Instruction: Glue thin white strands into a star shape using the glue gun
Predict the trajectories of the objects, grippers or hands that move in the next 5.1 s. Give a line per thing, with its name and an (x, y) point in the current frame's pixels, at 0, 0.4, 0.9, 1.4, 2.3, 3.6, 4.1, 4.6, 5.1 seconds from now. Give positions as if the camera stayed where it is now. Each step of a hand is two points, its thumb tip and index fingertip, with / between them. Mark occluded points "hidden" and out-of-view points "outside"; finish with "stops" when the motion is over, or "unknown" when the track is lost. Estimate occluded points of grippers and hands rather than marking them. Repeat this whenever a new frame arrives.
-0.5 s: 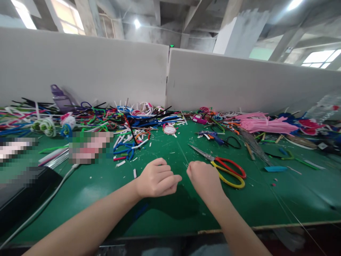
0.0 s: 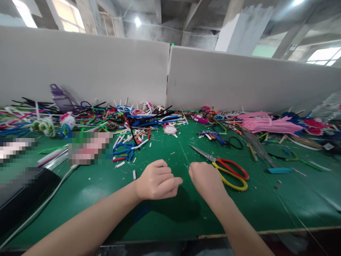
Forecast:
thin white strand: (187, 159) (174, 159) (172, 189) (179, 206) (201, 166) (188, 130) (167, 149) (170, 146) (170, 146)
thin white strand: (187, 159) (174, 159) (172, 189) (179, 206) (201, 165) (189, 130) (167, 149) (170, 146) (170, 146)
left hand: (175, 181)/(181, 182) (171, 181)/(178, 183) (166, 167)/(172, 166) (164, 172)/(174, 173) (170, 169)/(165, 167) (171, 158)/(173, 160) stops
right hand: (189, 168)/(191, 176) (180, 166)/(181, 174) (186, 190)/(182, 197) (200, 219)/(190, 219) (211, 183)/(207, 180) (181, 141)/(179, 140) (170, 151)/(166, 150) stops

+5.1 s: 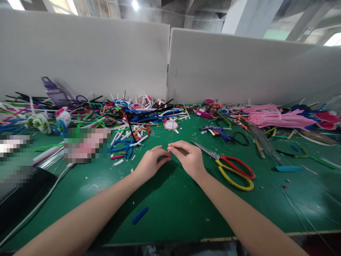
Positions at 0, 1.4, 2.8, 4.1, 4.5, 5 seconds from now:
thin white strand: (170, 144) (185, 138) (170, 178) (172, 193) (167, 192) (164, 176)
thin white strand: (170, 144) (185, 138) (170, 177) (172, 192) (167, 191) (164, 176)
left hand: (170, 158)/(171, 159) (159, 148)/(159, 149) (160, 144)/(160, 145) (170, 152)/(171, 154) (166, 150)/(166, 153) (157, 139)/(157, 144)
right hand: (172, 148)/(168, 147) (222, 123)/(221, 124) (181, 142)/(180, 143) (171, 152)/(175, 154) (169, 151)/(173, 159) (169, 161)/(166, 172)

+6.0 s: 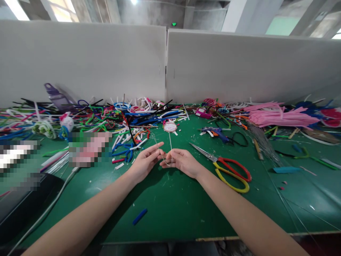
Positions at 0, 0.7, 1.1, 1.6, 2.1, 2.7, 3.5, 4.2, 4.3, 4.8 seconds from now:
thin white strand: (168, 164) (171, 159) (171, 160) (170, 159) (170, 158) (170, 159) (169, 159) (172, 159) stops
left hand: (160, 151)/(163, 143) (163, 155)/(166, 157) (165, 157)/(168, 160) (164, 156)/(165, 155) (166, 159)/(167, 158) (164, 157)/(164, 159) (160, 152)/(160, 152) (162, 155)/(163, 155) stops
right hand: (171, 153)/(169, 159) (172, 151)/(171, 154) (173, 152)/(173, 153) (174, 149)/(175, 152) (173, 151)/(173, 151) (173, 152)/(172, 154) (173, 152)/(170, 153) (174, 150)/(171, 153) stops

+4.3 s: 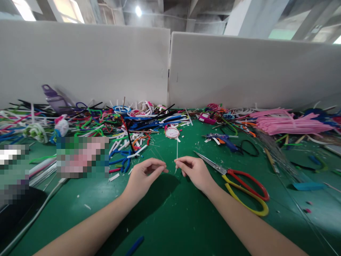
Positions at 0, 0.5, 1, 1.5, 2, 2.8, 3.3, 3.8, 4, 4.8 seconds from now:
thin white strand: (175, 172) (175, 170) (175, 168) (175, 169) (174, 161) (187, 146) (187, 154) (179, 179) (174, 191) (194, 211)
thin white strand: (172, 174) (171, 174) (171, 175) (171, 176) (170, 171) (166, 172) (156, 150) (160, 164) (165, 164) (161, 170)
left hand: (163, 167)/(165, 166) (162, 165)/(162, 167) (162, 166)/(162, 167) (163, 167)/(164, 168) (160, 164)/(160, 165) (156, 162)/(157, 162) (155, 162)/(157, 160) (152, 158)/(154, 157) (153, 158)/(155, 157) (156, 159)/(157, 158)
right hand: (178, 161)/(174, 164) (178, 159)/(175, 162) (181, 157)/(178, 158) (178, 162)/(178, 163) (178, 161)/(178, 162) (202, 147)/(197, 146) (187, 160)/(192, 169) (182, 182)/(191, 188) (175, 197)/(187, 198) (216, 172)/(218, 164)

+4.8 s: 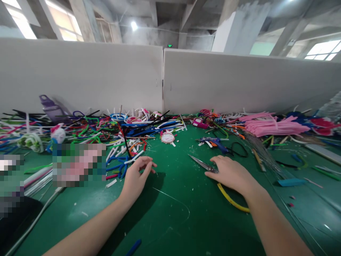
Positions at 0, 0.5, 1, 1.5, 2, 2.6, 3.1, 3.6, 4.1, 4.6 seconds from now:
thin white strand: (157, 173) (157, 169) (160, 159) (159, 156) (159, 156) (158, 157) (158, 157) (158, 157) (164, 163) (168, 165)
red and yellow scissors: (214, 170) (220, 174) (233, 176) stops
small white paper strip: (209, 144) (209, 144) (209, 144) (209, 144) (209, 144) (209, 144) (206, 147) (192, 159) stops
left hand: (152, 163)/(153, 162) (154, 163)/(153, 164) (157, 166)/(160, 167) (158, 167)/(161, 169) (158, 168)/(161, 168) (158, 168)/(160, 169) (157, 168)/(160, 169) (157, 168)/(160, 169) (159, 172)/(163, 173) (161, 173)/(166, 172)
right hand: (208, 172)/(210, 165) (222, 179)/(223, 172) (235, 178)/(233, 168) (217, 143)/(223, 143) (212, 142)/(216, 142) (210, 146)/(214, 145) (212, 146)/(212, 150) (199, 148)/(195, 146) (165, 166)/(164, 165) (169, 162)/(168, 166)

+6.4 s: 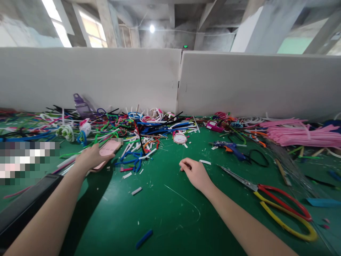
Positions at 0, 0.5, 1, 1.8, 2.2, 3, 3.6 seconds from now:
thin white strand: (181, 169) (181, 168) (181, 168) (179, 169) (177, 167) (170, 160) (169, 161)
blue glue gun: (232, 149) (232, 149) (232, 149) (232, 149) (231, 147) (198, 143) (190, 151)
right hand: (182, 163)/(180, 168) (182, 163)/(180, 168) (182, 163)/(180, 167) (191, 153)/(192, 147) (223, 149)/(235, 153) (198, 154)/(204, 144) (194, 162)/(196, 152)

